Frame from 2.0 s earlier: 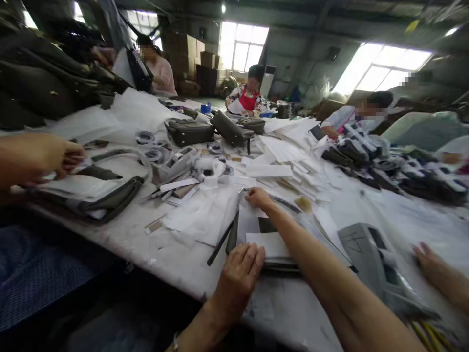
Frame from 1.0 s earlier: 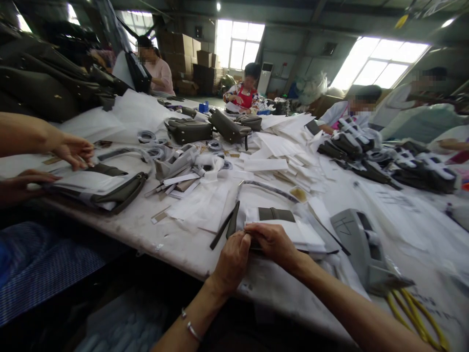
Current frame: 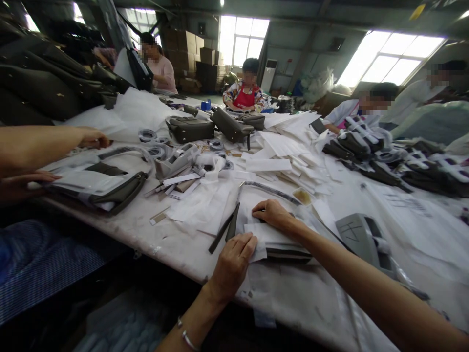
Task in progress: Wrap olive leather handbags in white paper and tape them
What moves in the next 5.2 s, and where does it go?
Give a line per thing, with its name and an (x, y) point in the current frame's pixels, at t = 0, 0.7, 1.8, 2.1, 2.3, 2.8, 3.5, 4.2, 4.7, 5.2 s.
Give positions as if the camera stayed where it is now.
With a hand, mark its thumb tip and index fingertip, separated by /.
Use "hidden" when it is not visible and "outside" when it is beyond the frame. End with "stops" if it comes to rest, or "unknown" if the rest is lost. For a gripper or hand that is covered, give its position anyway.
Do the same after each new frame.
olive handbag wrapped in white paper: (274, 235) (276, 238) (280, 235) (280, 235) (280, 235) (280, 235) (281, 236) (280, 233) (282, 235) (285, 235)
piece of clear tape: (265, 317) (265, 317) (265, 317) (265, 317) (265, 317) (265, 317) (268, 336) (255, 229) (260, 227) hidden
left hand: (247, 251)/(257, 240) (246, 252)/(261, 244) (249, 252)/(261, 244) (248, 257)/(258, 242) (252, 260)/(260, 244) (250, 252)/(259, 250) (250, 252)/(257, 251) (250, 240)/(251, 247) (266, 258)/(270, 246) (262, 260)/(268, 244)
right hand: (254, 215)/(249, 217) (262, 223)/(257, 221) (263, 283)/(259, 284) (259, 253)/(259, 254) (260, 254)/(257, 257) (262, 326)/(251, 312) (264, 318)/(252, 317) (256, 231)/(259, 235) (255, 230)/(257, 232) (260, 225)/(258, 220)

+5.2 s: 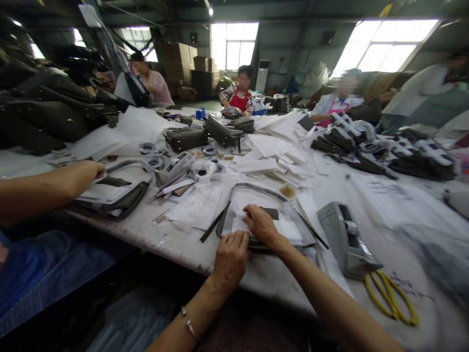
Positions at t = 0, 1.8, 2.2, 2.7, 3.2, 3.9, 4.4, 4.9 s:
olive handbag wrapped in white paper: (264, 225) (261, 225) (263, 230) (262, 230) (255, 229) (256, 264) (255, 249) (260, 253)
piece of clear tape: hidden (354, 273) (235, 222) (234, 222) hidden hidden hidden hidden
left hand: (244, 247)/(249, 234) (243, 245)/(249, 234) (241, 245)/(247, 233) (240, 246)/(247, 233) (247, 248)/(247, 239) (231, 210)/(229, 203) (239, 205)/(237, 202) (221, 164)/(223, 166)
right hand: (244, 219)/(242, 215) (355, 275)/(363, 285) (244, 225)/(244, 226) (238, 221)/(232, 214) (237, 217)/(239, 210) (244, 209)/(244, 200) (255, 200)/(251, 199) (254, 199)/(250, 198)

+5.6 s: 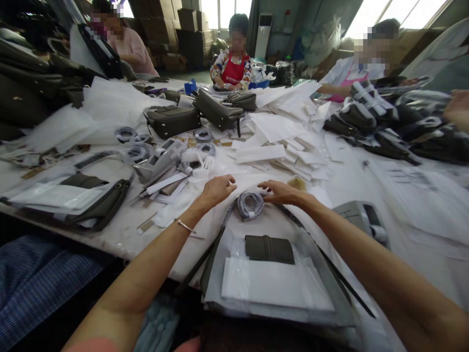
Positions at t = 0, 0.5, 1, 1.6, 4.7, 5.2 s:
olive handbag wrapped in white paper: (271, 272) (271, 269) (271, 272) (269, 272) (255, 249) (267, 271)
coiled strap in plastic wrap: (251, 204) (250, 208) (253, 215) (249, 211) stops
white and brown paper strip: hidden hidden hidden hidden (195, 167) (272, 190)
left hand: (235, 187)/(234, 184) (233, 203)/(235, 200) (238, 200)/(240, 197) (245, 203)/(244, 196) (234, 202)/(237, 200) (246, 201)/(246, 198)
right hand: (264, 197)/(257, 189) (253, 204)/(256, 201) (250, 206)/(246, 206) (250, 201)/(246, 193) (189, 165)/(198, 161) (262, 191)/(266, 191)

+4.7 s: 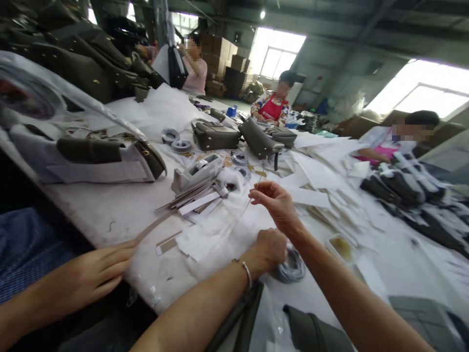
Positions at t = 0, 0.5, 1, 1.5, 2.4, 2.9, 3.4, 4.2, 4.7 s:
olive handbag wrapped in white paper: (308, 332) outside outside outside outside outside outside outside outside
white and brown paper strip: (253, 196) (339, 252) (316, 239) (306, 236) (309, 228) (294, 228) (291, 218) (302, 265) (298, 265)
left hand: (273, 246)/(275, 244) (285, 249)/(284, 244) (316, 243)/(312, 250) (312, 237)/(305, 241) (303, 235)/(300, 227) (299, 218)/(292, 226) (284, 211)/(276, 216) (281, 250)/(284, 240) (278, 250)/(284, 245)
right hand: (251, 193)/(255, 188) (328, 251)/(325, 249) (315, 240)/(310, 237) (308, 235)/(304, 222) (311, 228)/(306, 213) (292, 236)/(287, 226) (304, 223)/(305, 220) (311, 276)/(309, 276) (312, 276)/(312, 277)

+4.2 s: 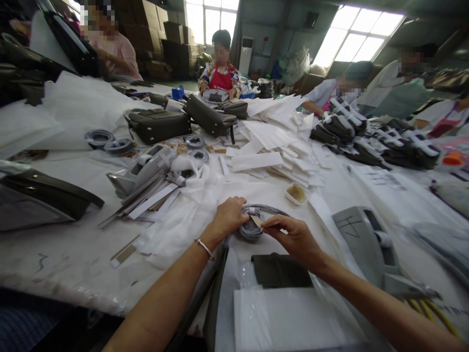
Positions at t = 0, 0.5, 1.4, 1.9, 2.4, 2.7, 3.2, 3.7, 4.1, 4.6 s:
olive handbag wrapped in white paper: (282, 298) (280, 301) (274, 305) (275, 301) (275, 299) (275, 295) (294, 315) (317, 336) (332, 338) (322, 342)
coiled strap in plastic wrap: (250, 225) (247, 225) (247, 219) (248, 219) (247, 221) (248, 218) (252, 221) (256, 221) (262, 221) (261, 224)
white and brown paper strip: (256, 221) (253, 222) (266, 212) (254, 216) (252, 211) (256, 215) (245, 193) (253, 197) (260, 205) (262, 209)
left hand: (244, 215)/(247, 205) (241, 216)/(247, 210) (241, 209)/(245, 207) (242, 208)/(246, 201) (242, 210)/(248, 195) (242, 195)/(238, 209) (251, 201)/(243, 204) (253, 202)/(253, 207) (263, 214)/(254, 213) (263, 223)/(255, 217)
right hand: (263, 227)/(262, 227) (264, 227)/(265, 228) (254, 216)/(260, 216) (256, 212)/(247, 212) (253, 210)/(248, 204) (255, 210)/(247, 201) (259, 209)/(244, 204) (257, 215)/(259, 211) (264, 219)/(265, 212) (267, 216)/(263, 218)

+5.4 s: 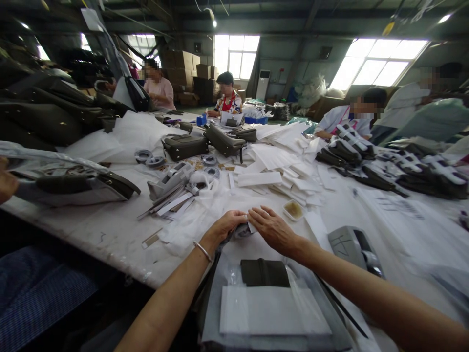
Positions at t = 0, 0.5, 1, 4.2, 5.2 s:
piece of clear tape: hidden hidden hidden (414, 340) (246, 224)
right hand: (258, 226)/(245, 218) (254, 227)/(253, 232) (245, 222)/(247, 226) (412, 340)/(413, 345) (247, 225)/(249, 232)

